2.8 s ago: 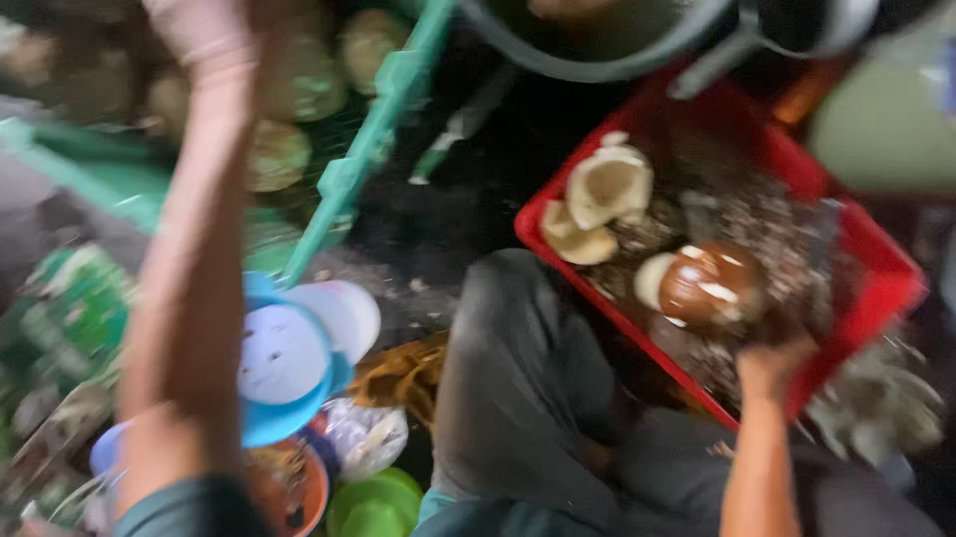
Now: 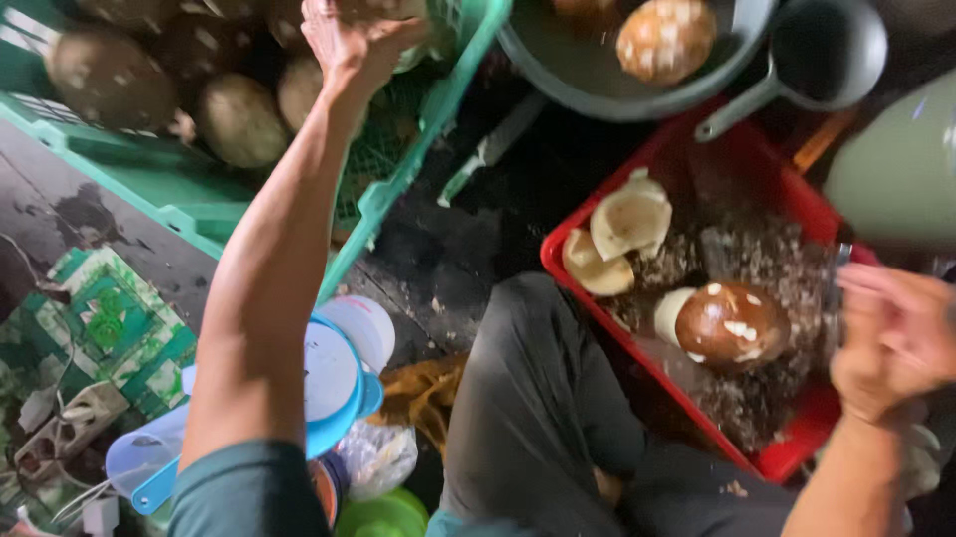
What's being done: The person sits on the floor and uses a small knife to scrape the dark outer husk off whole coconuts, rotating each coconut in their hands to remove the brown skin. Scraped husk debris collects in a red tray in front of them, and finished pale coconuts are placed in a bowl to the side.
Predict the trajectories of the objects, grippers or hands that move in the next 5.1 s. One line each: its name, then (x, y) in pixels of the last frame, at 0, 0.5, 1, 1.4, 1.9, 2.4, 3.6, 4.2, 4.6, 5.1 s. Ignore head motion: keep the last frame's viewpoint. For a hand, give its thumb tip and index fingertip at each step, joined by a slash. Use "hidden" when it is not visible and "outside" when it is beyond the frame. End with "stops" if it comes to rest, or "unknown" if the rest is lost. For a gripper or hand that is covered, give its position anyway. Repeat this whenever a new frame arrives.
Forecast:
brown coconut, partly peeled: (732, 325) (732, 325) (732, 325) (732, 325) (719, 313) (722, 319) (705, 315) (723, 323) (715, 326) (722, 337)
small dark peeling knife: hidden hidden hidden hidden hidden (760, 326) (710, 293) (762, 305) (736, 292) (716, 304)
small tan coconut: hidden (628, 24) hidden hidden hidden hidden hidden hidden hidden (667, 96)
right hand: (866, 298)/(854, 291) (596, 97)/outside (754, 214)/(757, 186) (765, 355)/(772, 340) (710, 374)/(743, 369) (754, 338)/(766, 327) (744, 318)/(744, 309) (750, 332)/(745, 321) (742, 327)/(735, 316) (725, 323)/(712, 312)

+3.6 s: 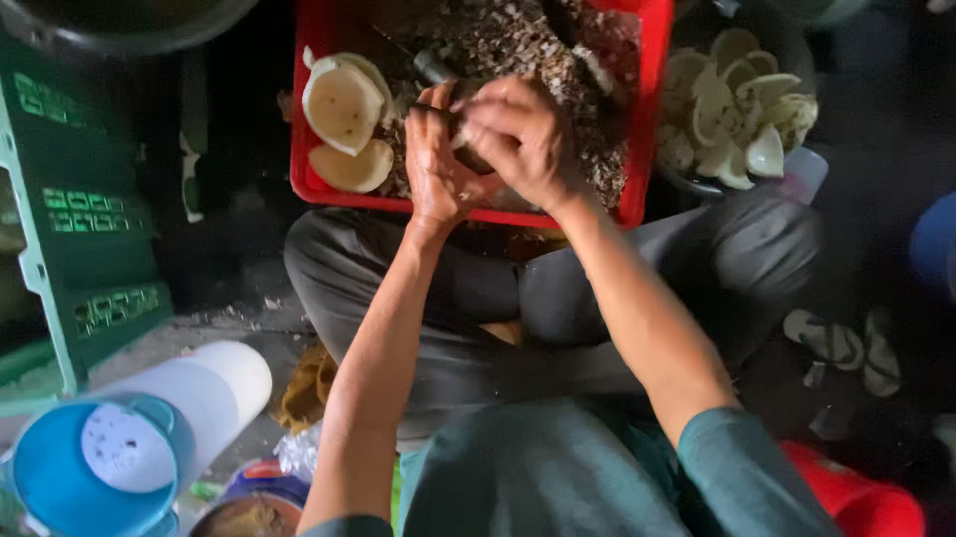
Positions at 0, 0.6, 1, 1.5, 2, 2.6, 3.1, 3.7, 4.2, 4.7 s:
small dark peeling knife: (433, 110) (481, 85) (460, 92) (504, 113) (413, 118) (452, 69) (458, 74) (431, 105) (483, 93) (509, 110)
left hand: (507, 156)/(446, 82) (511, 156)/(443, 90) (505, 154)/(442, 89) (502, 177)/(465, 81) (504, 163)/(462, 97) (504, 160)/(448, 95) (502, 149)/(439, 88) (505, 146)/(447, 102) (504, 148)/(438, 94) (494, 171)/(449, 63)
right hand: (473, 109)/(474, 101) (488, 117)/(488, 111) (486, 118)/(484, 113) (520, 123)/(510, 122) (462, 119)/(463, 110) (469, 103)/(474, 107) (472, 107)/(471, 110) (484, 123)/(484, 121) (509, 122)/(508, 107) (526, 128)/(512, 120)

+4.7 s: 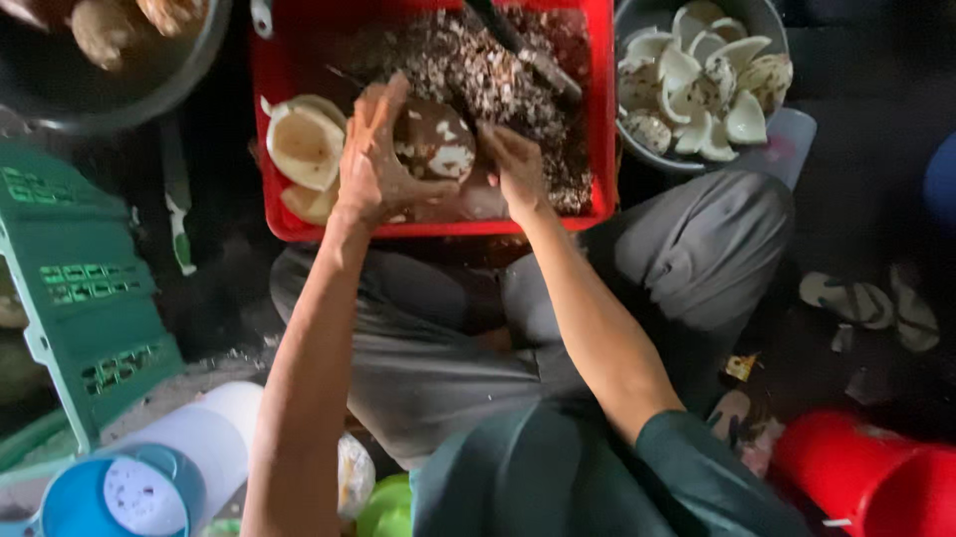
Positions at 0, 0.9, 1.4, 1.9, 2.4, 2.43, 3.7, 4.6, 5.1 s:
brown coconut, partly peeled: (433, 145) (428, 140) (428, 143) (425, 143) (430, 142) (438, 136) (424, 140) (417, 144) (413, 139)
small dark peeling knife: (469, 116) (378, 91) (386, 86) (393, 82) (399, 78) (400, 77) (403, 101) (454, 125) (475, 103)
left hand: (456, 178)/(394, 83) (426, 136)/(404, 104) (418, 139)/(395, 97) (448, 142)/(402, 107) (416, 131)/(403, 93) (425, 136)/(401, 94) (458, 145)/(406, 113) (460, 163)/(373, 85) (451, 157)/(368, 108)
right hand: (489, 131)/(475, 125) (393, 112)/(385, 102) (406, 111)/(415, 110) (402, 118)/(399, 110) (438, 94)/(436, 80) (441, 92)/(439, 75) (445, 124)/(448, 108) (469, 130)/(454, 131) (495, 114)/(488, 106)

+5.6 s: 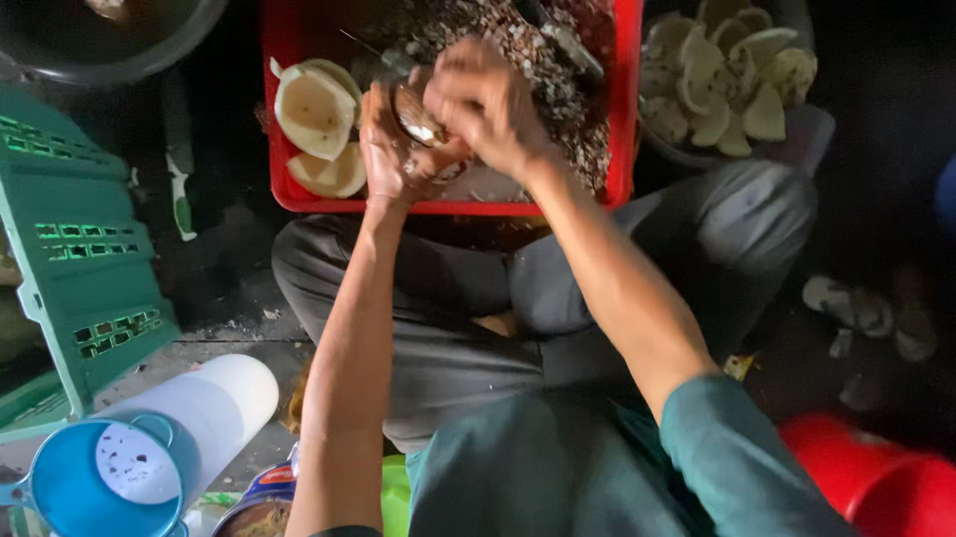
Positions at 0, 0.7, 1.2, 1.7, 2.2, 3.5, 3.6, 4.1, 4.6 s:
brown coconut, partly peeled: (426, 122) (428, 121) (412, 133) (414, 134) (424, 122) (438, 111) (433, 120) (445, 118) (430, 123)
small dark peeling knife: (406, 75) (428, 73) (368, 119) (380, 132) (413, 71) (404, 64) (404, 68) (406, 89) (408, 110)
left hand: (468, 133)/(417, 84) (435, 124)/(413, 96) (438, 124)/(408, 86) (446, 129)/(415, 85) (465, 136)/(427, 96) (467, 127)/(406, 79) (453, 119)/(419, 86) (425, 104)/(406, 77) (453, 123)/(408, 81)
right hand: (437, 89)/(436, 84) (445, 92)/(439, 85) (421, 105)/(417, 95) (431, 115)/(438, 115) (441, 104)/(442, 109) (419, 85)/(419, 82) (428, 88)/(423, 87) (459, 90)/(465, 93) (440, 96)/(447, 98)

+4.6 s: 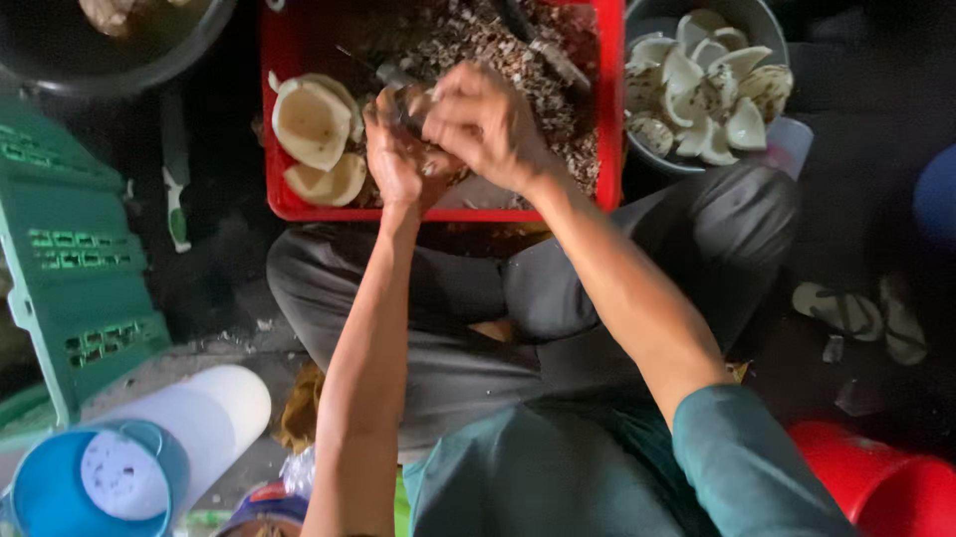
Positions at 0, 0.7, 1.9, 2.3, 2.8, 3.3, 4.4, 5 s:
small dark peeling knife: (402, 119) (463, 98) (392, 78) (378, 148) (400, 83) (395, 105) hidden (414, 74)
left hand: (445, 134)/(402, 94) (454, 171)/(414, 76) (462, 139)/(405, 98) (453, 140)/(404, 109) (460, 145)/(404, 97) (453, 148)/(409, 111) (443, 146)/(397, 87) (459, 145)/(403, 94)
right hand: (433, 106)/(439, 108) (475, 118)/(465, 113) (415, 113)/(410, 100) (426, 121)/(430, 118) (420, 98)/(425, 100) (445, 119)/(443, 120) (492, 99)/(493, 112) (436, 103)/(434, 109)

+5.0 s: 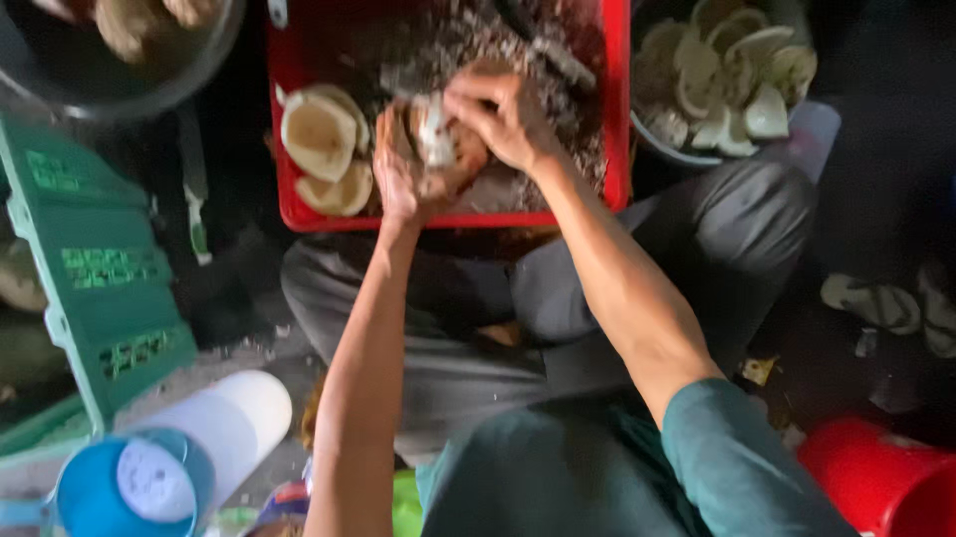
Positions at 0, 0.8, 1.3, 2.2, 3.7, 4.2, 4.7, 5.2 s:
brown coconut, partly peeled: (441, 137) (442, 152) (437, 142) (441, 144) (448, 152) (458, 147) stops
small dark peeling knife: (415, 87) (418, 108) (435, 99) (402, 99) (412, 107) (485, 121) (426, 100) (471, 107)
left hand: (463, 153)/(406, 106) (473, 158)/(411, 102) (461, 152)/(406, 101) (458, 154)/(412, 106) (480, 159)/(426, 97) (490, 175)/(426, 100) (491, 167)/(428, 95) (492, 160)/(425, 93)
right hand: (438, 114)/(437, 119) (465, 113)/(468, 120) (476, 122)/(475, 115) (420, 125)/(419, 109) (448, 102)/(449, 103) (493, 123)/(480, 115) (483, 121)/(481, 108) (493, 119)/(484, 106)

